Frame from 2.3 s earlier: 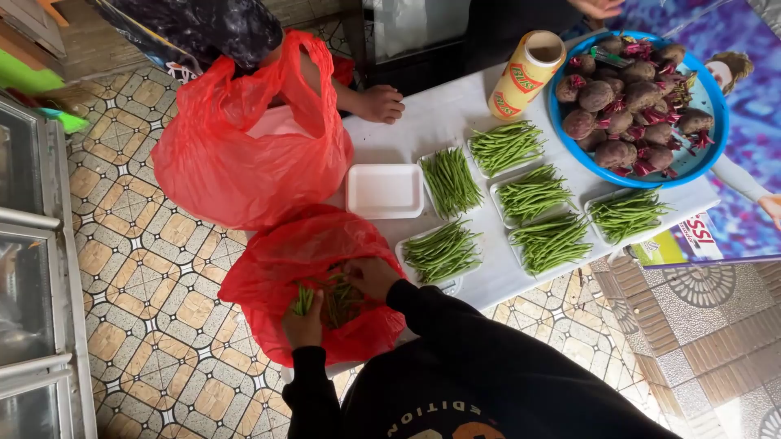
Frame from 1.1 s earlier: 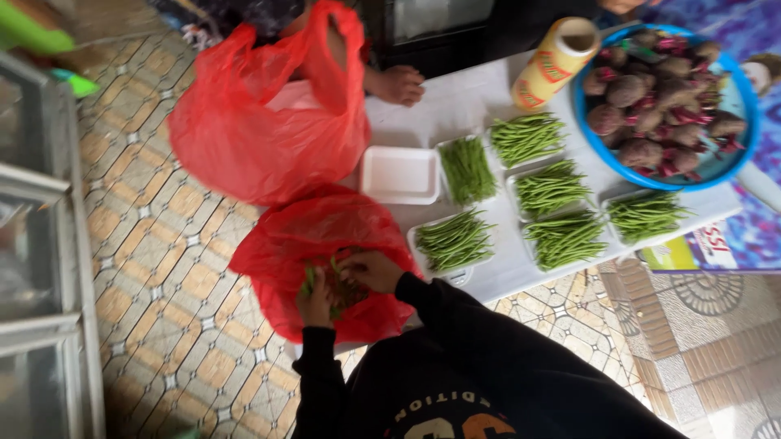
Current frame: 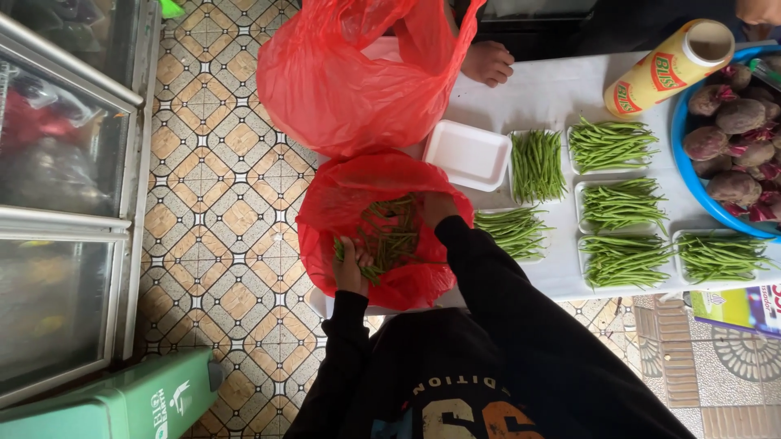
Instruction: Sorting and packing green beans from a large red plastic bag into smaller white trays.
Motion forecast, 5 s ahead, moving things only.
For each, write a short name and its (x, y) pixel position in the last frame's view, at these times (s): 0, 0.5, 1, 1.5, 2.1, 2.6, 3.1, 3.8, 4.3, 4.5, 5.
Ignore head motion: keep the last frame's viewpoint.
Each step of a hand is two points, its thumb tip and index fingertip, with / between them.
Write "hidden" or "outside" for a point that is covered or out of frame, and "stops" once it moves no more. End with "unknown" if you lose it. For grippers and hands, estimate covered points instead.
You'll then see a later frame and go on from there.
bunch of green beans: (351, 260) (354, 263) (372, 261) (395, 265) (405, 255) (368, 258) (354, 267) (407, 262) (397, 271) (407, 271) (479, 242)
left hand: (342, 237)/(357, 243) (365, 240)/(364, 252) (369, 234)/(381, 237) (397, 240)/(408, 242) (420, 244)/(425, 240) (368, 239)/(377, 257) (357, 245)/(364, 258) (409, 238)/(418, 241) (396, 253)/(404, 263) (403, 235)/(412, 256) (506, 237)/(507, 230)
right hand: (417, 203)/(420, 199) (412, 207)/(417, 207) (429, 278)/(428, 272) (430, 292)/(428, 286) (430, 266)/(420, 247) (409, 207)/(410, 200) (411, 215)/(414, 215) (448, 284)/(448, 281) (414, 289)/(420, 255) (408, 294)/(411, 259) (481, 263)/(478, 243)

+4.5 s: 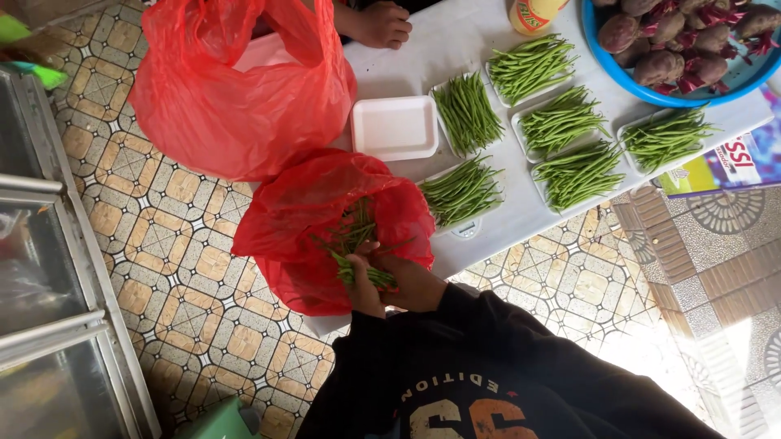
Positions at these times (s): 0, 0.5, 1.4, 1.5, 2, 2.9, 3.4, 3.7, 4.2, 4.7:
bunch of green beans: (364, 274) (425, 220) (449, 200) (447, 200) (450, 196) hidden hidden hidden hidden hidden
left hand: (347, 242)/(365, 258) (446, 207)/(445, 198) (457, 211)/(441, 187) (451, 211)/(438, 190) (454, 209)/(437, 188) (454, 211)/(441, 188) (457, 213)/(437, 184) (457, 215)/(435, 185) (451, 213)/(430, 185) (446, 209)/(439, 191)
right hand: (372, 297)/(365, 261) (434, 238)/(426, 219) (454, 199)/(446, 187) (457, 201)/(448, 186) (463, 200)/(451, 182) (462, 193)/(461, 189) (468, 185)/(469, 182) (471, 183)/(472, 180) (476, 170)/(476, 167) (449, 174)/(450, 176)

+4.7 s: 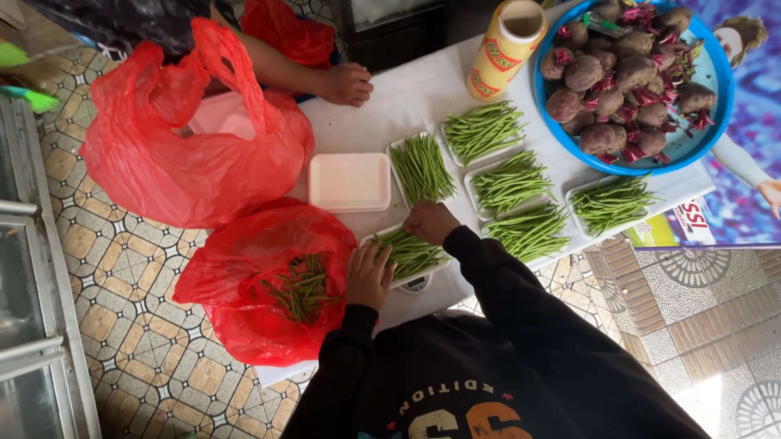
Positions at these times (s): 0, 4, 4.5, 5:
right hand: (403, 228)/(406, 230) (438, 319)/(435, 321) (436, 316)/(433, 318) (431, 315)/(428, 313)

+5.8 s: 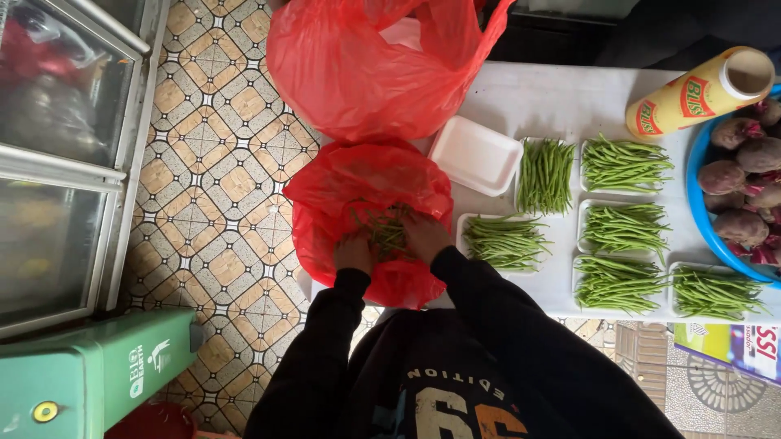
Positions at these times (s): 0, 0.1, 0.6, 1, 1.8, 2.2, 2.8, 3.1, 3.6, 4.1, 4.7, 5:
left hand: (375, 244)/(368, 238) (372, 243)/(368, 240) (362, 240)/(358, 239) (355, 242)/(350, 240) (358, 239)/(355, 227) (356, 236)/(358, 231) (340, 231)/(339, 231) (337, 231)/(335, 227) (332, 232)/(329, 228) (330, 233)/(328, 228) (338, 234)/(337, 230) (343, 235)/(343, 229)
right hand: (405, 231)/(398, 215) (407, 231)/(396, 214) (413, 233)/(408, 229) (373, 241)/(376, 237) (366, 243)/(368, 242) (364, 250)/(361, 240) (367, 243)/(367, 240) (365, 244)/(365, 240) (361, 244)/(363, 240) (363, 246)/(363, 239) (349, 258)/(349, 247) (348, 254)/(352, 251)

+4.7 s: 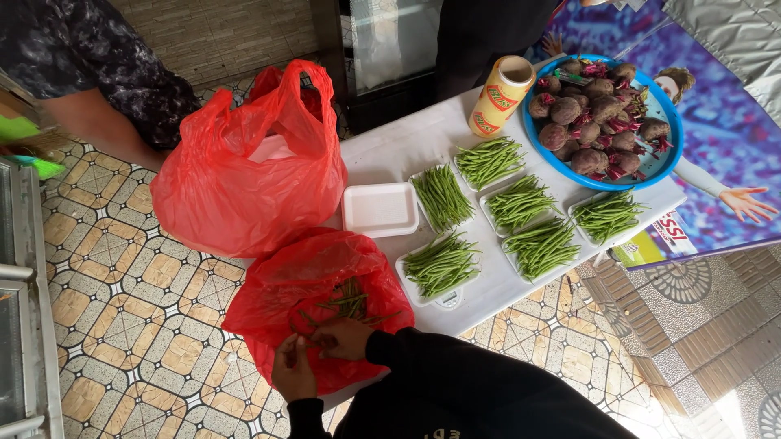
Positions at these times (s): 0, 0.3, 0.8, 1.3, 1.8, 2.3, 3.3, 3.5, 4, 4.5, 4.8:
left hand: (299, 340)/(297, 336) (304, 337)/(301, 332) (311, 339)/(311, 333) (308, 340)/(307, 335) (341, 344)/(341, 340) (322, 331)/(328, 325) (322, 319)/(315, 307) (359, 316)/(350, 313) (317, 327)/(310, 323) (332, 330)/(326, 328) (331, 325)/(329, 322)
right hand: (321, 356)/(316, 346) (318, 352)/(321, 348) (319, 345)/(322, 346) (321, 347)/(319, 345) (337, 304)/(335, 300) (343, 301)/(342, 294) (360, 289)/(364, 287) (361, 288)/(364, 287) (357, 310)/(358, 301) (339, 318)/(341, 308) (349, 304)/(347, 294)

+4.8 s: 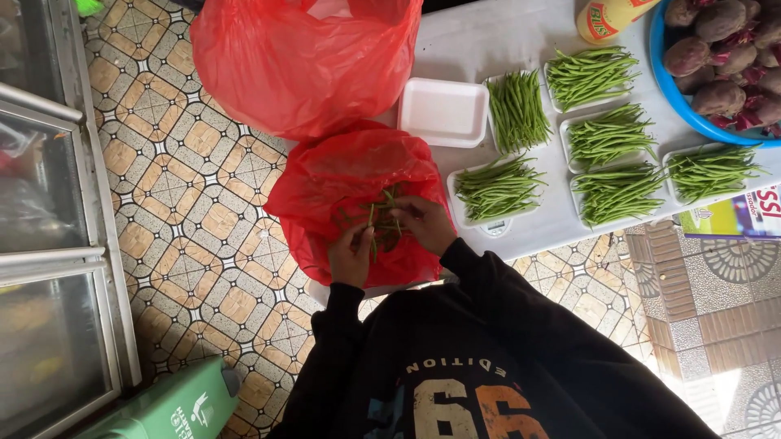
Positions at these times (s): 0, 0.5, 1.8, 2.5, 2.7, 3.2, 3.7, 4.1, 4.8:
small bunch of green beans: (392, 209) (389, 209) (424, 198) (450, 183) (434, 187) (403, 204) (403, 205) (428, 199) (434, 200)
left hand: (370, 229)/(367, 225) (376, 226)/(375, 221) (384, 221)/(380, 215) (383, 226)/(378, 223) (377, 226)/(371, 223) (380, 227)/(379, 226) (364, 235)/(355, 227) (417, 235)/(413, 233) (373, 238)/(371, 235)
right hand: (392, 212)/(392, 201) (389, 214)/(389, 205) (421, 196)/(426, 189) (451, 180)/(451, 174) (430, 185)/(432, 179) (406, 209)/(407, 200) (404, 212)/(409, 202) (425, 204)/(430, 195) (426, 198)/(431, 193)

